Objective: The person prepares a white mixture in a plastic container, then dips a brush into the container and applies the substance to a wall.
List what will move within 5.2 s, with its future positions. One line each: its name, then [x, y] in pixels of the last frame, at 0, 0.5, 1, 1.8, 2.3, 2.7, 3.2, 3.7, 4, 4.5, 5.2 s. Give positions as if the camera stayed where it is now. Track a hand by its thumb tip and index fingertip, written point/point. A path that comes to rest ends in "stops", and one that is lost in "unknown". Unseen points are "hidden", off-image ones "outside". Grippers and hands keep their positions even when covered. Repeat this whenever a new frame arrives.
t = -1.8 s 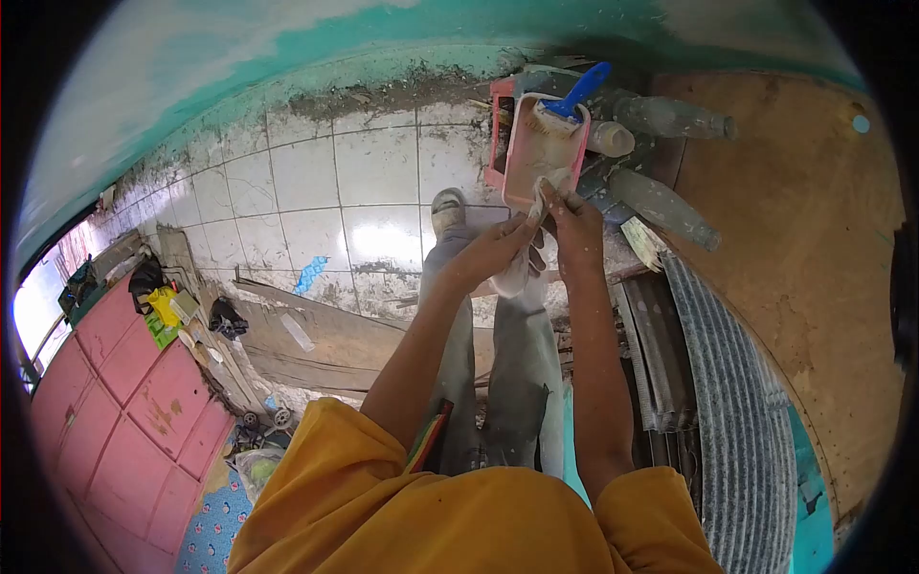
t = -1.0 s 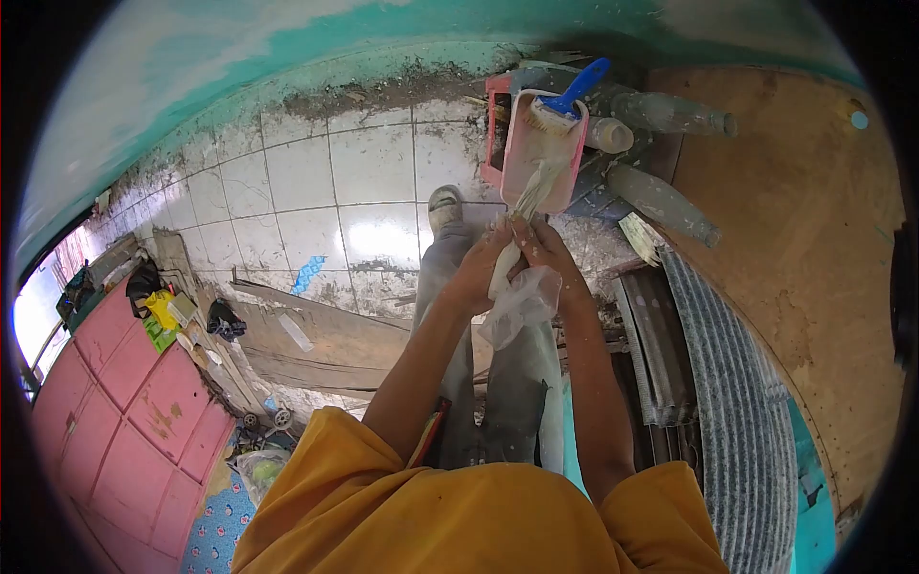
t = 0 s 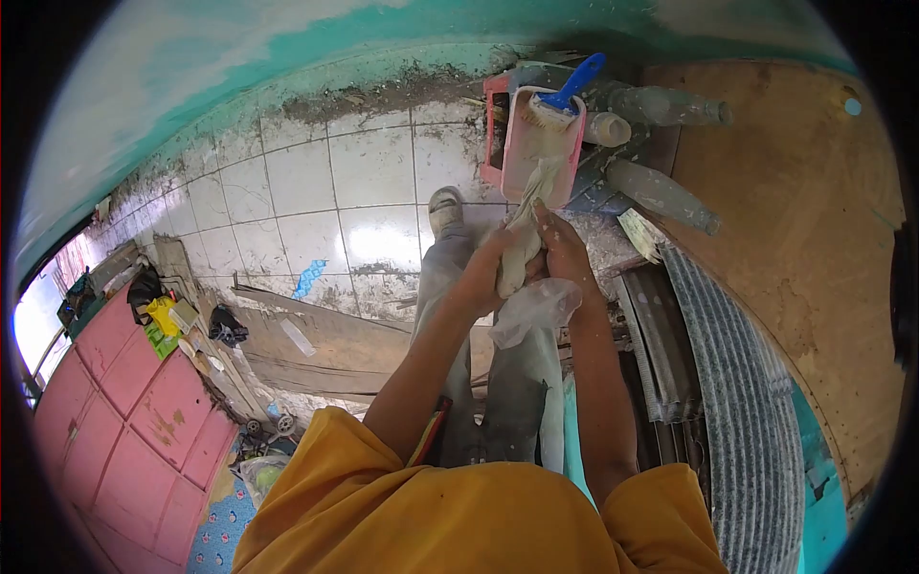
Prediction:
clear plastic bag with white paste: [520, 250] [517, 264] [503, 229] [512, 248] [531, 225] [539, 250] [541, 247] [545, 204] [538, 215] [526, 244] [542, 203]
left hand: [520, 223]/[537, 237] [527, 249]/[534, 254] [496, 244]/[496, 248] [505, 253]/[513, 247] [536, 248]/[541, 249] [526, 218]/[544, 223] [539, 213]/[554, 236] [543, 222]/[550, 241] [543, 227]/[544, 248] [518, 213]/[545, 235] [542, 242]/[532, 229]
right hand: [538, 207]/[520, 219] [512, 223]/[497, 231] [491, 227]/[479, 224] [518, 223]/[500, 229] [531, 193]/[514, 214] [537, 195]/[525, 210] [543, 220]/[530, 233] [538, 190]/[523, 215] [537, 180]/[523, 201] [532, 191]/[509, 199] [540, 199]/[524, 220]

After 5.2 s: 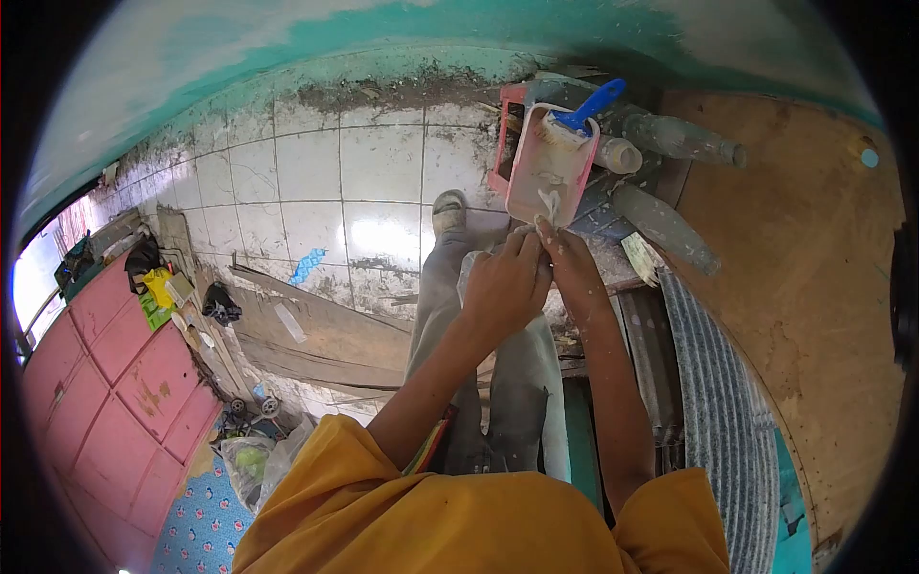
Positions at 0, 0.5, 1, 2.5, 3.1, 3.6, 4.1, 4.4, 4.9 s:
left hand: [540, 264]/[532, 250] [535, 240]/[550, 246] [539, 257]/[543, 253] [535, 262]/[529, 245] [541, 256]/[535, 248] [537, 248]/[529, 243] [530, 247]/[525, 243] [532, 256]/[526, 251] [534, 263]/[526, 263]
right hand: [543, 221]/[525, 239] [547, 238]/[517, 240] [555, 225]/[530, 232] [572, 195]/[549, 199] [571, 188]/[555, 190] [569, 181]/[545, 184] [545, 202]/[563, 213] [550, 206]/[555, 214] [538, 201]/[550, 210]

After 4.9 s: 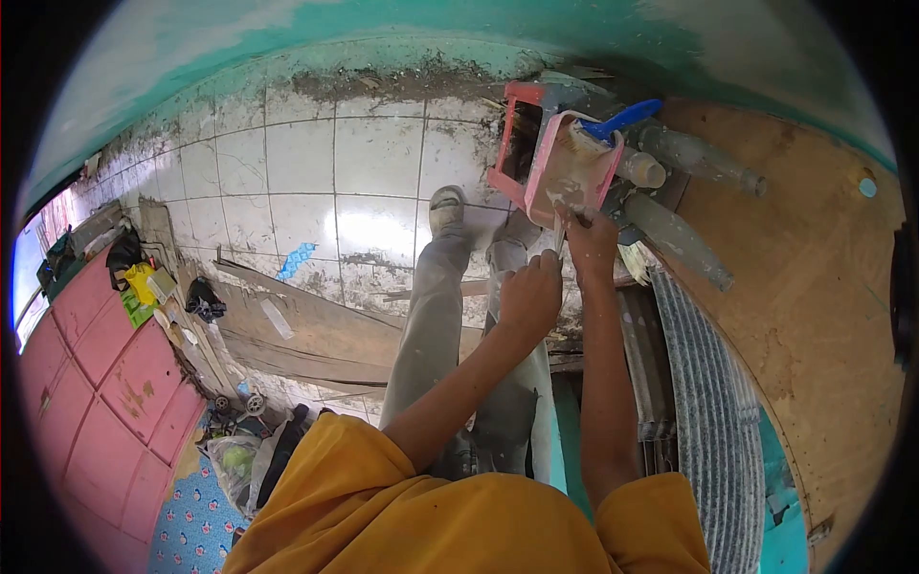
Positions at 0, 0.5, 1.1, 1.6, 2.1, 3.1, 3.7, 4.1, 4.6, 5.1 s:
clear plastic bag with white paste: [559, 235] [556, 240] [547, 224] [555, 248] [558, 240] [590, 257] [605, 261] [610, 217] [623, 204] [623, 199]
left hand: [555, 271]/[547, 270] [559, 268]/[552, 264] [558, 266]/[541, 229] [559, 263]/[558, 245] [560, 267]/[563, 253] [576, 286]/[580, 272] [592, 273]/[588, 265] [592, 244]/[594, 234] [608, 242]/[602, 218] [588, 250]/[586, 225]
right hand: [560, 209]/[569, 217] [559, 198]/[561, 210] [553, 200]/[547, 213] [565, 198]/[552, 209] [559, 200]/[553, 209] [591, 262]/[579, 259] [632, 227]/[619, 221] [618, 211]/[614, 209] [624, 221]/[640, 201] [614, 173]/[637, 169]

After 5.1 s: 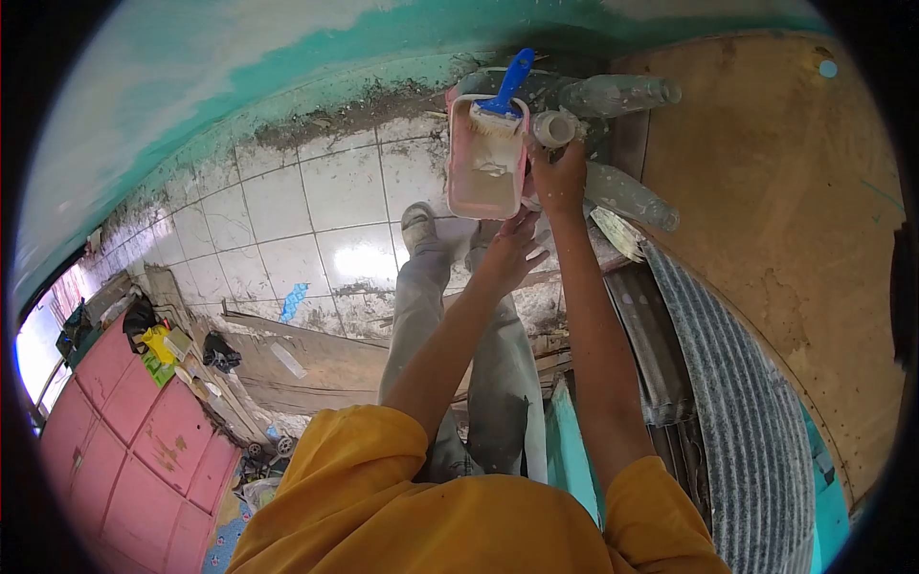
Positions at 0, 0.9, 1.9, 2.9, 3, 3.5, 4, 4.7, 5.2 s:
pink plastic container: [487, 158] [487, 158] [487, 155] [488, 157] [488, 157] [490, 155] [483, 156] [423, 147] [396, 157]
blue-handled paintbrush: [503, 99] [503, 99] [503, 98] [503, 98] [503, 99] [505, 98] [501, 99] [420, 79] [393, 81]
small white plastic bottle: [553, 129] [517, 212] [506, 216] [506, 221] [507, 222] [516, 219] [534, 220] [522, 150] [519, 137]
left hand: [529, 231]/[527, 206] [446, 226]/[449, 218] [448, 195]/[448, 180] [449, 195]/[450, 182] [449, 194]/[450, 182] [446, 178]/[458, 174] [437, 181]/[446, 175] [373, 178]/[395, 170] [338, 189]/[364, 173]
right hand: [525, 142]/[555, 132] [504, 231]/[532, 212] [494, 233]/[522, 222] [491, 237]/[523, 232] [494, 238]/[524, 229] [502, 237]/[531, 223] [512, 233]/[542, 209] [500, 161]/[537, 144] [499, 145]/[540, 132]

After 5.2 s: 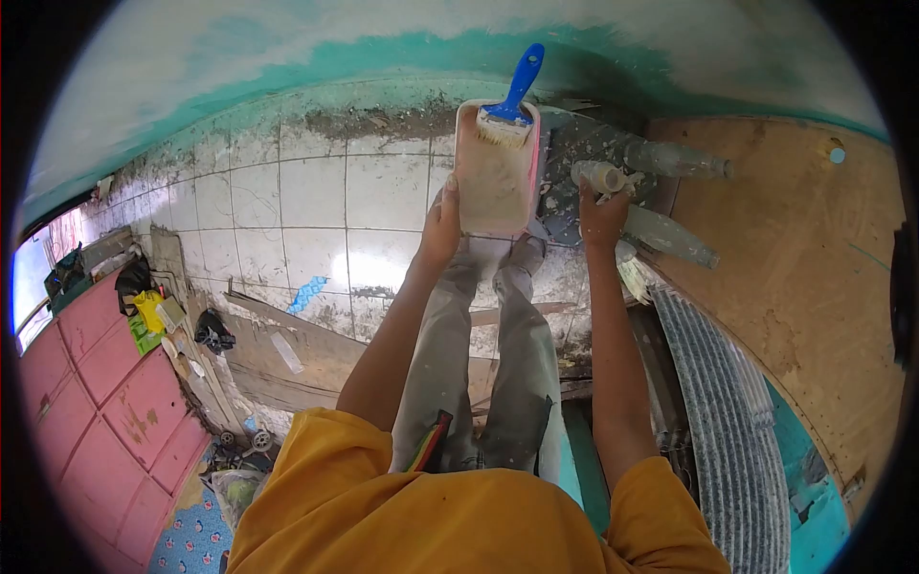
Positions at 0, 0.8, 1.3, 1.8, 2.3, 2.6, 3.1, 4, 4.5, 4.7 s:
pink plastic container: [497, 169] [484, 215] [421, 287] [296, 407] [331, 453] [357, 501] [389, 482] [93, 254] [50, 254] [44, 251]
blue-handled paintbrush: [513, 103] [534, 207] [573, 533] outside hidden hidden hidden hidden hidden hidden
left hand: [447, 183]/[460, 176] [401, 241]/[428, 211] [271, 354]/[365, 279] [187, 452]/[284, 354] [201, 491]/[303, 383] [207, 544]/[319, 400] [226, 555]/[350, 378] [68, 321]/[126, 254] [39, 307]/[80, 246] [33, 301]/[75, 245]
right hand: [582, 181]/[614, 177] [524, 191]/[567, 190] [482, 572]/[567, 494] unknown

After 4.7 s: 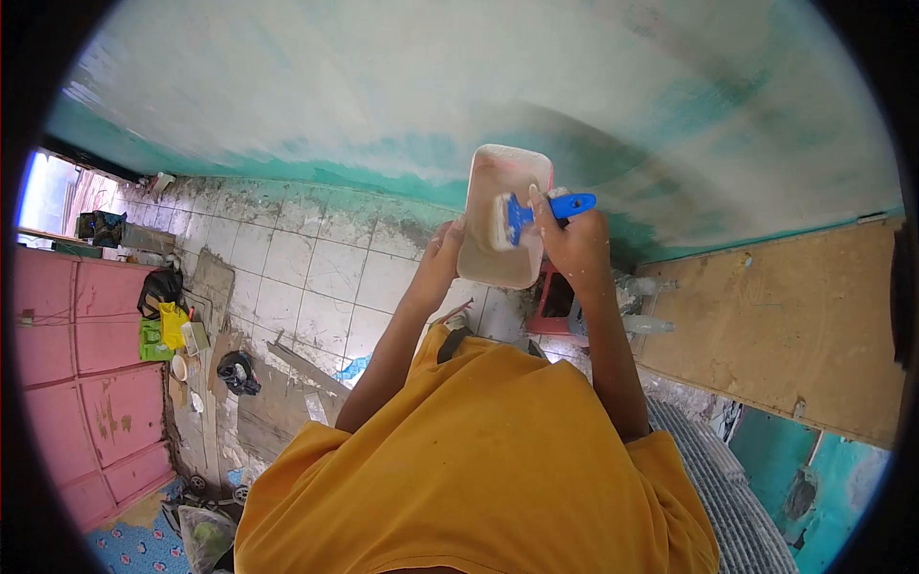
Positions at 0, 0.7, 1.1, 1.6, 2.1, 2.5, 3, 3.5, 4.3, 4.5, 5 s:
pink plastic container: [504, 217] [496, 235] [504, 249] [511, 253] [507, 251] [505, 248] [504, 252] [502, 253] [496, 246] stops
blue-handled paintbrush: [537, 212] [541, 233] [536, 234] [555, 247] [547, 260] [553, 244] [537, 253] [532, 227] [540, 238] [528, 227] [544, 218]
left hand: [458, 220]/[474, 224] [447, 235]/[466, 239] [460, 246]/[478, 250] [463, 255]/[481, 255] [460, 251]/[480, 253] [456, 253]/[473, 250] [456, 260]/[473, 257] [456, 260]/[477, 260] [447, 253]/[466, 248] stops
right hand: [541, 194]/[553, 211] [526, 224]/[541, 239] [530, 224]/[543, 242] [555, 234]/[563, 250] [539, 247]/[551, 262] [550, 226]/[559, 248] [535, 240]/[544, 253] [531, 222]/[543, 239] [538, 220]/[552, 236] [528, 216]/[544, 232] [529, 205]/[545, 218]

